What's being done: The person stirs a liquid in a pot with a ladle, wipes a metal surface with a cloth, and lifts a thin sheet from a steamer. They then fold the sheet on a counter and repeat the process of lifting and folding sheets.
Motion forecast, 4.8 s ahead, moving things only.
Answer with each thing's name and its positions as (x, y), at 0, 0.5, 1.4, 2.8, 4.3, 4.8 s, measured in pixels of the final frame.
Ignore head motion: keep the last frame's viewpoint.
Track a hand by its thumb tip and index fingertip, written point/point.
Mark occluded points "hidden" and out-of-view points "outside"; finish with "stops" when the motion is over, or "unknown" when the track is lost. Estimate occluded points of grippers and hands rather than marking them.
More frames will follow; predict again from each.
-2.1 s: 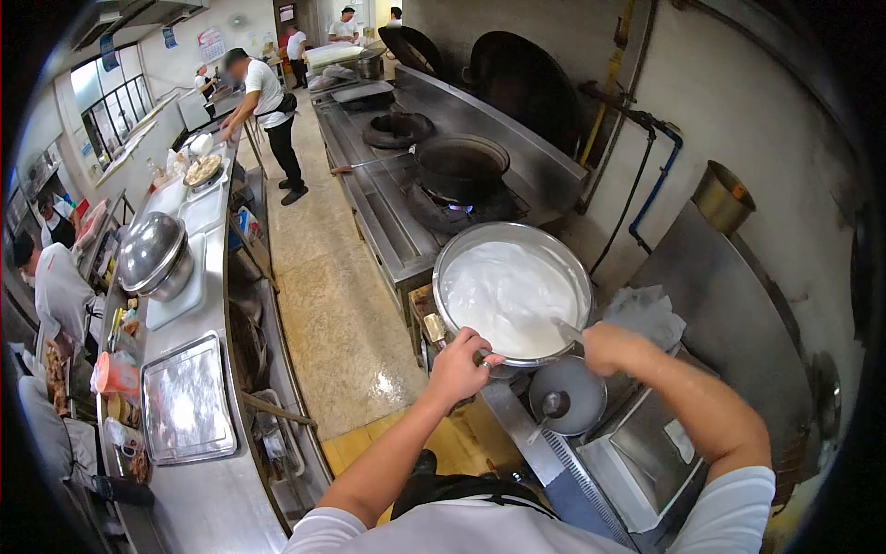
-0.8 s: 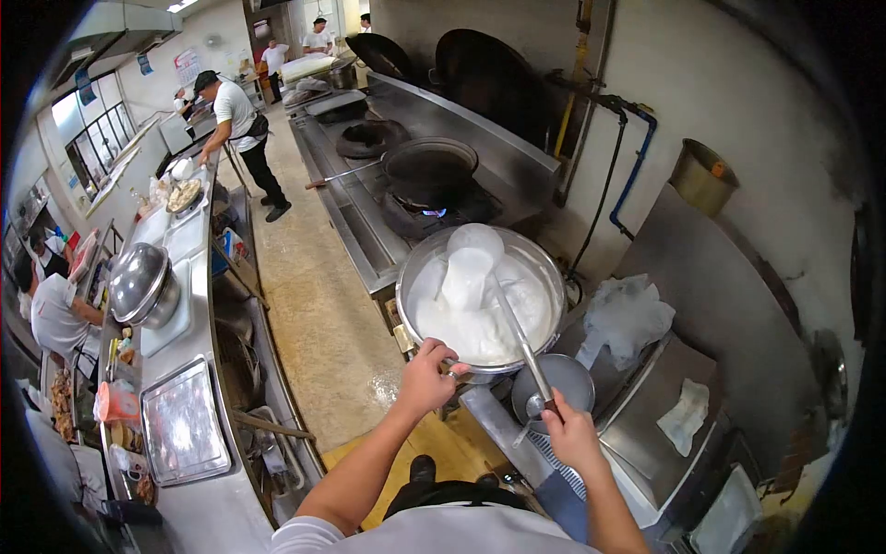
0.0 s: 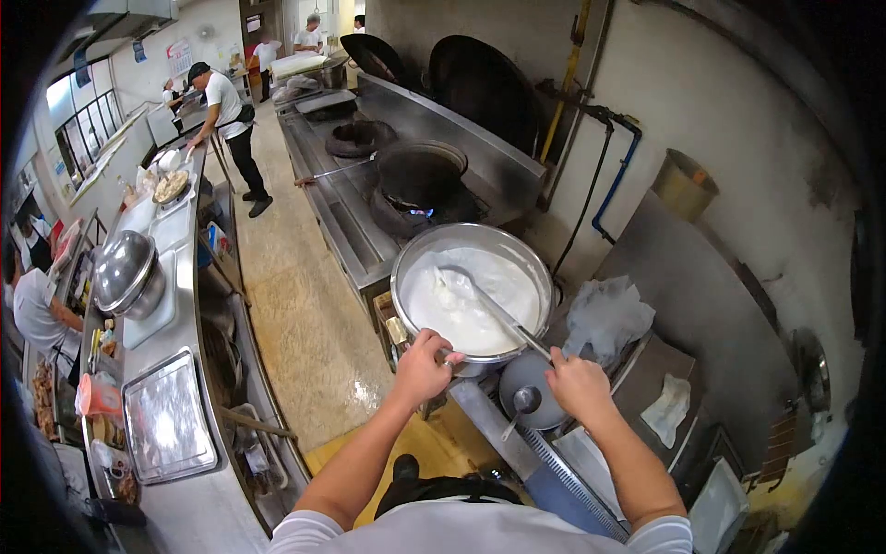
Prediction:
long-handled metal ladle: (498, 310) (513, 350) (513, 312) (490, 315) (501, 336) (506, 351)
right hand: (550, 376)/(559, 356) (596, 389)/(602, 375) (546, 354)/(546, 331) (533, 390)/(526, 374) (582, 394)/(580, 373) (579, 365)/(572, 358)

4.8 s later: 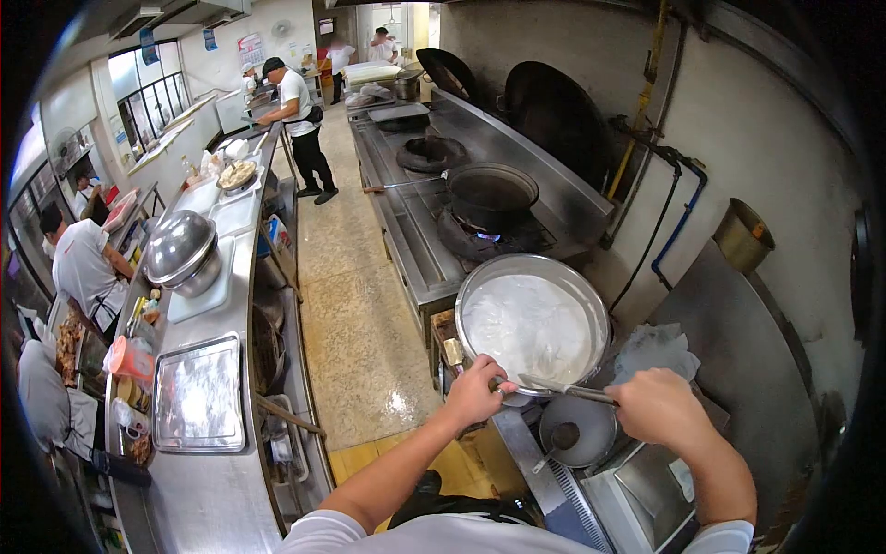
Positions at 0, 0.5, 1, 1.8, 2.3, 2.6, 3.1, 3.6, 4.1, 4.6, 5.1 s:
long-handled metal ladle: (562, 389) (558, 356) (587, 366) (579, 365) (551, 374) (570, 357) (556, 382) (548, 360) (563, 337) (554, 341) (558, 381)
right hand: (628, 412)/(622, 404) (584, 391)/(584, 374) (618, 383)/(626, 382) (603, 396)/(604, 391) (574, 398)/(576, 396) (592, 394)/(593, 388) (575, 397)/(586, 406) (575, 418)/(572, 400) (591, 430)/(599, 410) (597, 408)/(601, 389) (637, 439)/(632, 418)

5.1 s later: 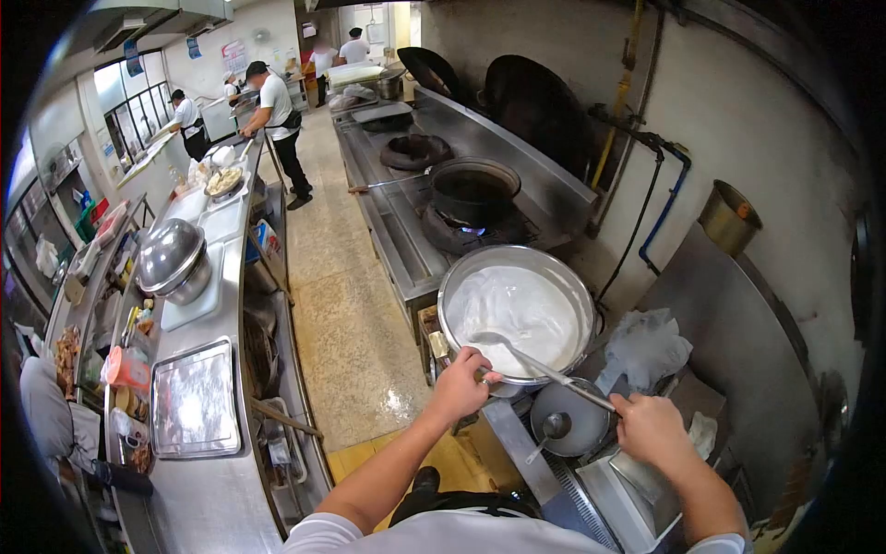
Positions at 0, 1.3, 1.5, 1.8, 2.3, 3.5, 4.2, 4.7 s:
long-handled metal ladle: (540, 368) (571, 351) (560, 359) (533, 351) (566, 354) (532, 358) (542, 365) (556, 348)
right hand: (624, 424)/(619, 404) (601, 356)/(605, 364) (590, 359)/(595, 368) (556, 384)/(556, 370) (594, 357)/(601, 364) (555, 378)/(559, 372) (569, 380)/(577, 382) (585, 372)/(587, 375)

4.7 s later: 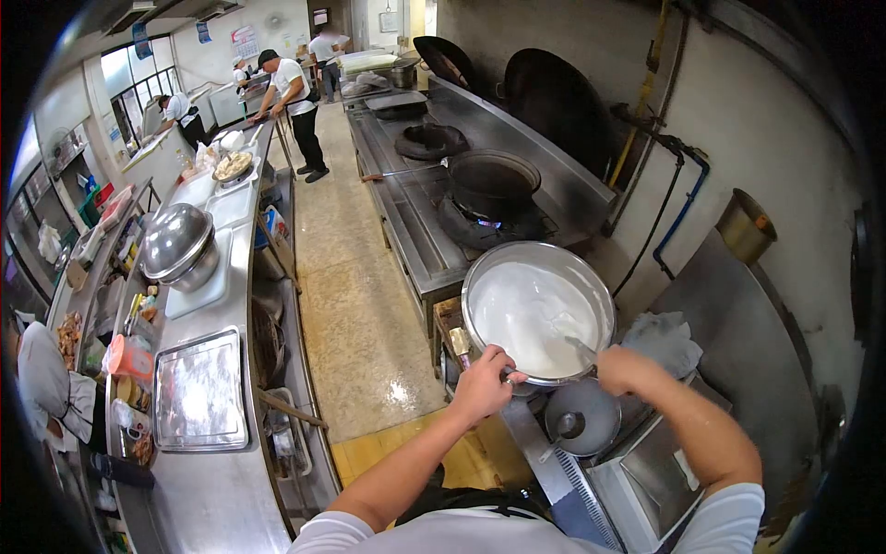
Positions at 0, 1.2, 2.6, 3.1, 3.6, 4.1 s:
long-handled metal ladle: (581, 349) (569, 372) (585, 318) (567, 343) (588, 377) (553, 356)
right hand: (609, 375)/(610, 378) (589, 380)/(603, 389) (611, 402)/(620, 382) (621, 413)/(621, 390) (669, 421)/(657, 402) (576, 390)/(577, 379)

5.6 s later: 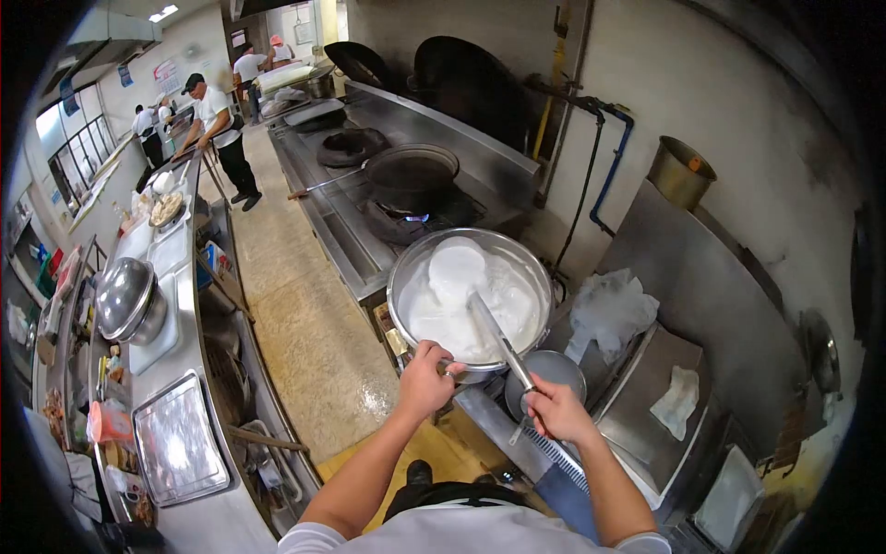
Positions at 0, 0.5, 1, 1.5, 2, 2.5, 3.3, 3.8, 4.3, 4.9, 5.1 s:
long-handled metal ladle: (490, 323) (505, 301) (507, 317) (517, 355) (497, 342) (533, 317) (486, 327) (523, 342) (485, 347) (491, 325) (501, 314)
right hand: (528, 397)/(525, 376) (547, 399)/(554, 375) (557, 373)/(568, 366) (608, 390)/(614, 376) (531, 366)/(528, 352) (572, 338)/(567, 329) (521, 365)/(517, 341) (546, 344)/(557, 348) (517, 371)/(516, 377) (537, 405)/(530, 381) (543, 412)/(542, 388)

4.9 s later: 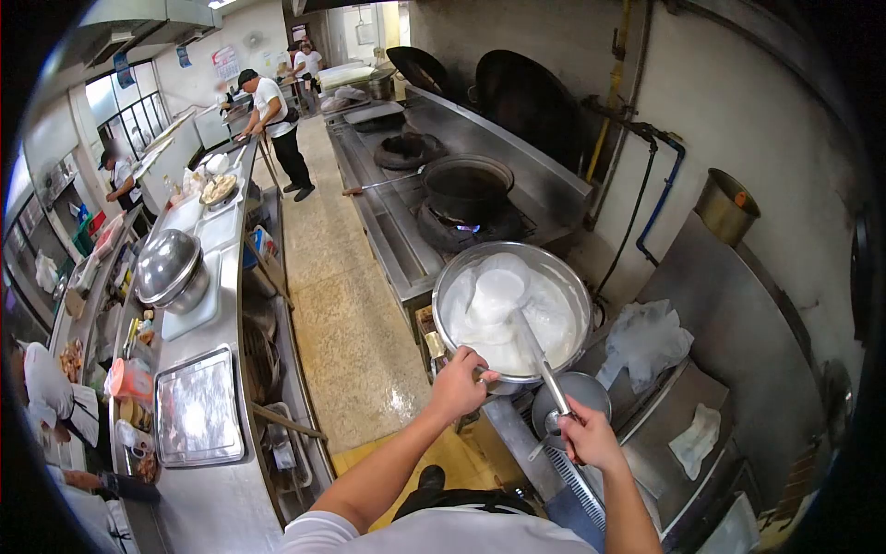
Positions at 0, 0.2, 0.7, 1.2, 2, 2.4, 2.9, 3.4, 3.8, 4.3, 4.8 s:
long-handled metal ladle: (529, 339) (540, 330) (547, 316) (539, 345) (532, 373) (533, 353) (567, 350) (526, 343) (560, 355) (533, 341) (539, 367)
right hand: (561, 422)/(559, 398) (566, 431)/(569, 407) (585, 396)/(594, 374) (603, 416)/(605, 397) (618, 399)/(613, 394) (564, 380)/(564, 365) (598, 365)/(607, 367) (552, 387)/(556, 364) (586, 369)/(599, 376) (565, 379)/(569, 372) (559, 380)/(570, 388)

